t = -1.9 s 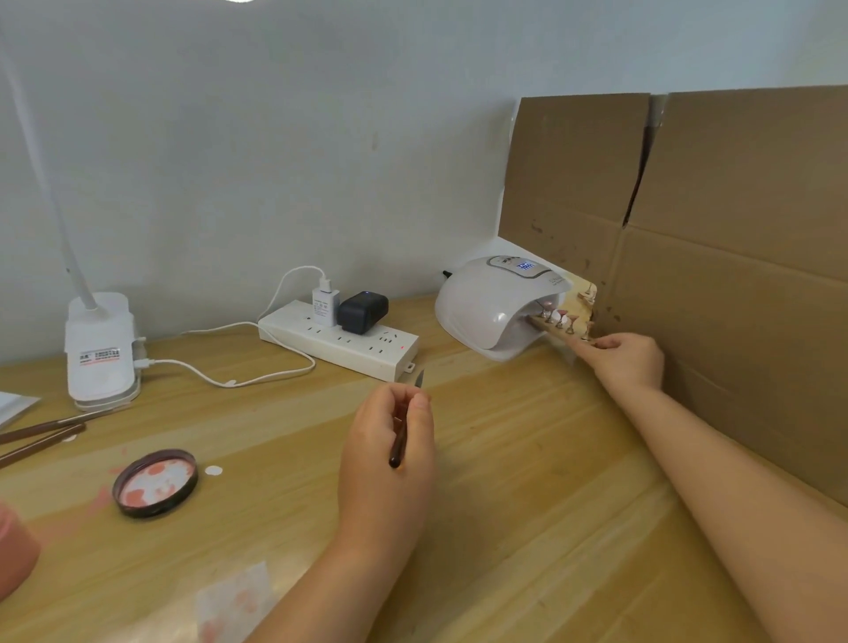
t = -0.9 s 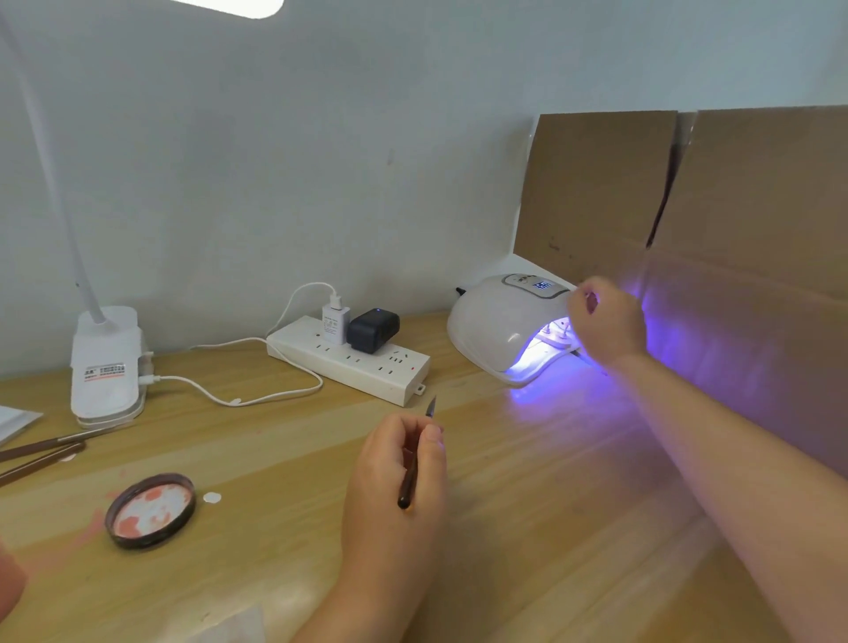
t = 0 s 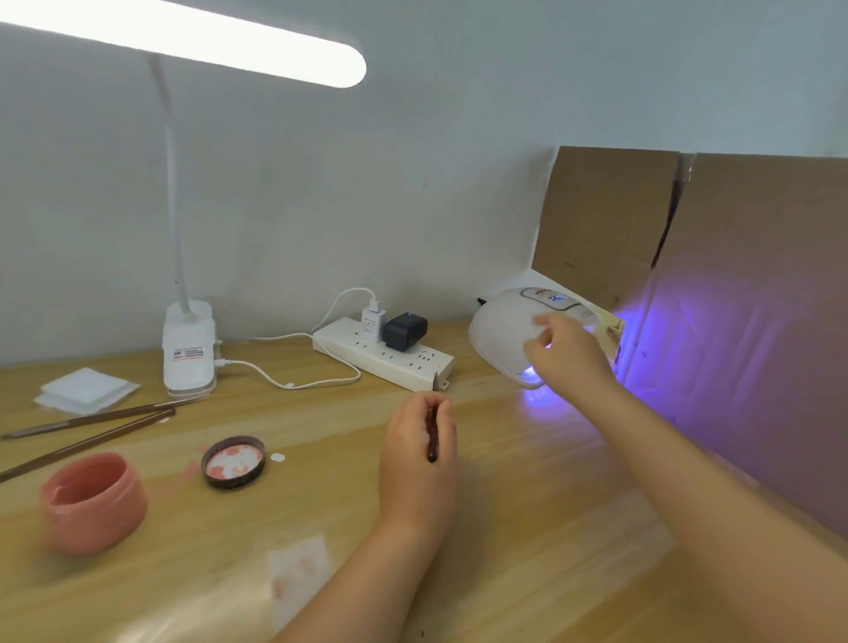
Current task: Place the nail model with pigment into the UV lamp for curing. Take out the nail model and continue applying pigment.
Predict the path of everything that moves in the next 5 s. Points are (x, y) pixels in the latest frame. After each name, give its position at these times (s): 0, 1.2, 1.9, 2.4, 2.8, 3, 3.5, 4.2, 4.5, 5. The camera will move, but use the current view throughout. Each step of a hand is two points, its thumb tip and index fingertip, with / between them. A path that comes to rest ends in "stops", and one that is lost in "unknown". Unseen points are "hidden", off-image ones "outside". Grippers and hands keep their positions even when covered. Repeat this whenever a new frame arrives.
brown-handled nail brush: (433, 427) outside outside outside (8, 495) (226, 433) (72, 515) outside outside outside
wooden nail tip display holder: hidden hidden hidden hidden outside (40, 616) (65, 642) (78, 625) (78, 625) (94, 611)
false nail tip on metal stand: hidden hidden hidden hidden outside (175, 532) (187, 538) stops
small metal nail tip stand: hidden hidden hidden hidden outside (174, 544) (183, 552) stops
right hand: (534, 342)/(531, 321) outside outside outside (71, 516)/outside (252, 451)/(186, 412) (137, 517)/(24, 476) (151, 582)/(211, 470) outside/(187, 511) (168, 588)/(208, 500)

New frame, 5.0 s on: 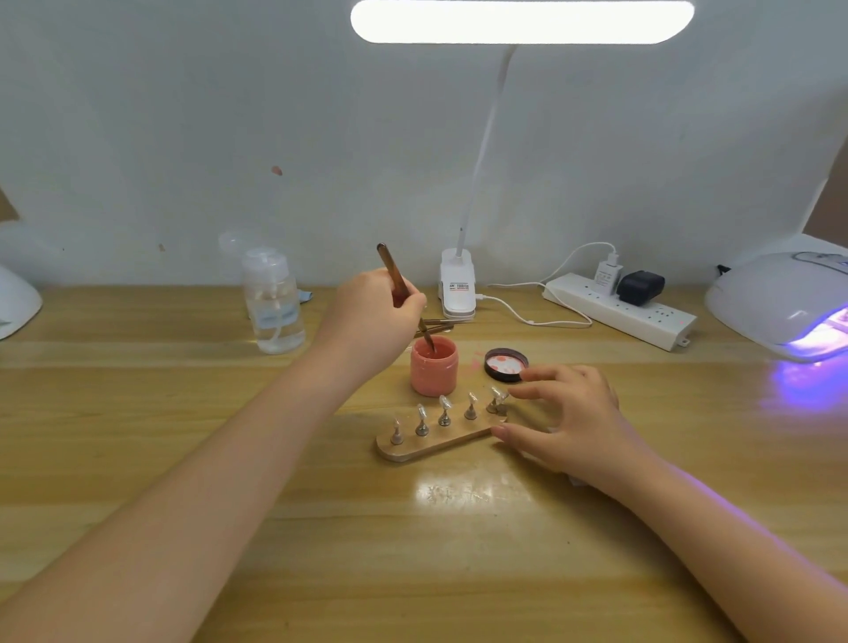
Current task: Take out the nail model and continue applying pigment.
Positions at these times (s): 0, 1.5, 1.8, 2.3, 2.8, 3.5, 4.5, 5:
brown-handled nail brush: (407, 298) (413, 310) (410, 305) (411, 313) (377, 294) (357, 295) (351, 362) (365, 393)
wooden nail tip display holder: (443, 430) (442, 430) (442, 430) (442, 430) (442, 430) (442, 429) (427, 437) (438, 427)
small metal nail tip stand: (502, 406) (500, 405) (505, 405) (523, 366) (525, 394) hidden hidden hidden
left hand: (416, 288)/(420, 303) (425, 305)/(428, 320) (422, 298)/(425, 312) (425, 313)/(428, 323) (382, 276)/(392, 296) (360, 279)/(369, 291) (358, 355)/(370, 353) (385, 388)/(406, 372)
right hand: (490, 427)/(500, 383) (499, 402)/(493, 402) (504, 399)/(500, 399) (535, 376)/(532, 371) (534, 411)/(536, 409) (481, 427)/(491, 390) (465, 432)/(476, 395) (491, 407)/(488, 399)

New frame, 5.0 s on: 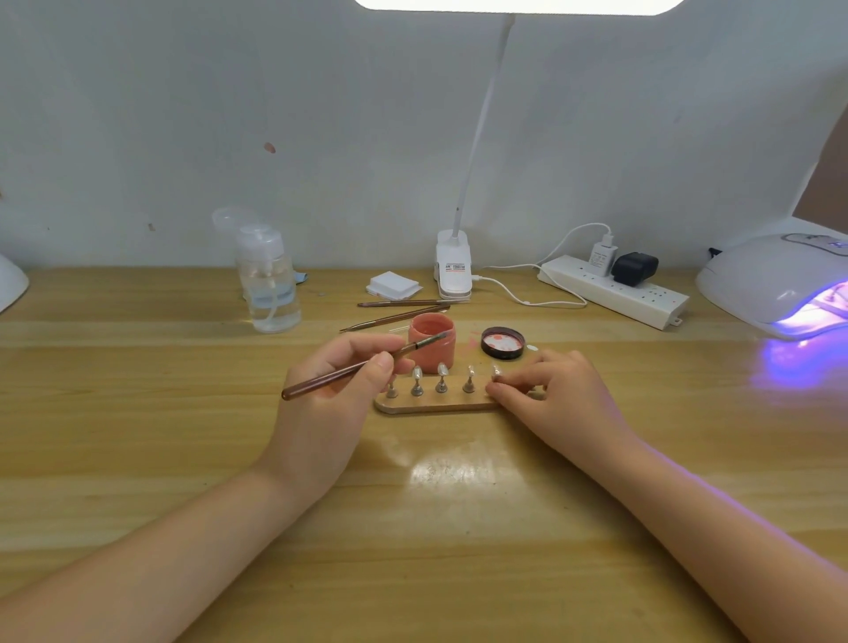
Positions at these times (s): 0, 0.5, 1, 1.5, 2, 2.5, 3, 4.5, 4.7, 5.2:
brown-handled nail brush: (366, 365) (392, 393) (420, 403) (418, 402) (416, 409) (410, 420) (394, 250) (404, 382) (423, 401) (423, 404)
wooden nail tip display holder: (439, 395) (455, 407) stops
left hand: (385, 359)/(405, 344) (423, 379)/(436, 363) (443, 390)/(456, 373) (444, 392)/(457, 374) (445, 391)/(456, 384) (444, 396)/(454, 398) (403, 256)/(399, 271) (435, 373)/(447, 359) (449, 391)/(461, 375) (452, 392)/(466, 377)

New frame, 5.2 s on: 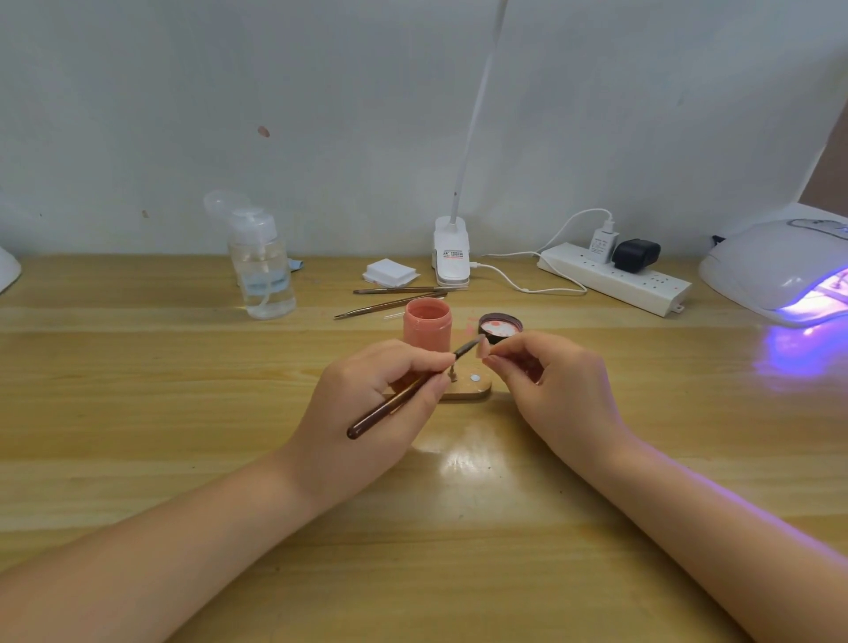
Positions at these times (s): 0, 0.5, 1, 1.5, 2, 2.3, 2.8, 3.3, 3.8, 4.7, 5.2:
brown-handled nail brush: (416, 386) (387, 365) (398, 368) (395, 374) (395, 392) (398, 377) (386, 398) (379, 239) (382, 254) (346, 272) (404, 377)
false nail tip on metal stand: (485, 349) (497, 326) (477, 329) stops
left hand: (446, 374)/(460, 358) (421, 356)/(433, 343) (429, 356)/(440, 337) (422, 366)/(437, 349) (431, 370)/(443, 367) (426, 368)/(441, 351) (422, 373)/(435, 374) (389, 239)/(393, 259) (393, 253)/(401, 269) (373, 263)/(377, 264) (433, 360)/(445, 339)
right hand: (489, 360)/(487, 355) (495, 331)/(492, 331) (477, 339)/(473, 331) stops

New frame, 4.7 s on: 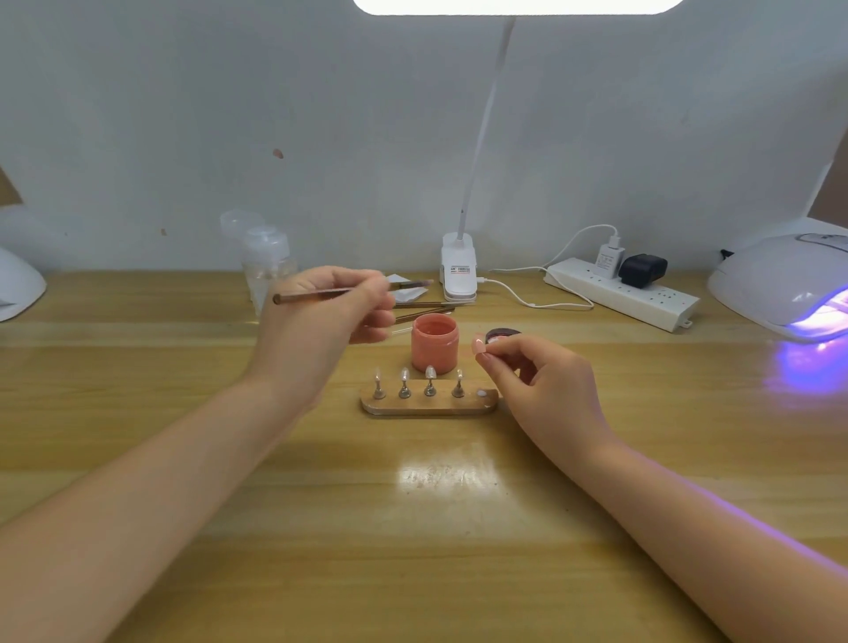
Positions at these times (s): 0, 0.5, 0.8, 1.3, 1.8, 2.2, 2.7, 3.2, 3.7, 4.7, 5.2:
brown-handled nail brush: (355, 290) (411, 394) (407, 412) (401, 405) (408, 390) (406, 390) (403, 387) (398, 407) (393, 392) (409, 393) (397, 407)
left hand: (381, 282)/(385, 283) (439, 377)/(451, 356) (437, 389)/(450, 385) (438, 380)/(448, 374) (437, 376)/(452, 356) (434, 375)/(448, 354) (436, 375)/(447, 362) (438, 387)/(446, 388) (431, 373)/(440, 370) (440, 380)/(455, 362) (440, 389)/(446, 387)

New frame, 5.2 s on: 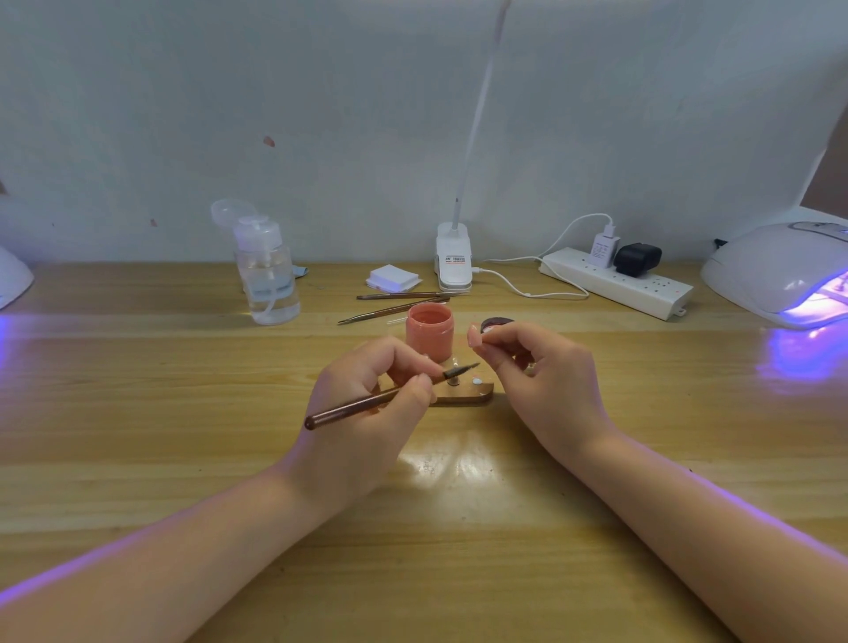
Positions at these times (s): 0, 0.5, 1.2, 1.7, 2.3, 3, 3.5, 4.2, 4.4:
brown-handled nail brush: (392, 394) (386, 384) (384, 372) (388, 394) (397, 377) (395, 375) (402, 375) (404, 376) (385, 369)
false nail tip on metal stand: (474, 337) (475, 337) (476, 338) (477, 335) (478, 335) (480, 333) (485, 330) (487, 330) (492, 327)
left hand: (435, 375)/(441, 373) (428, 362)/(436, 359) (413, 351)/(428, 345) (428, 374)/(438, 374) (433, 362)/(446, 345) (430, 361)/(446, 345) (435, 363)/(448, 342) (433, 362)/(448, 343) (419, 348)/(434, 334)

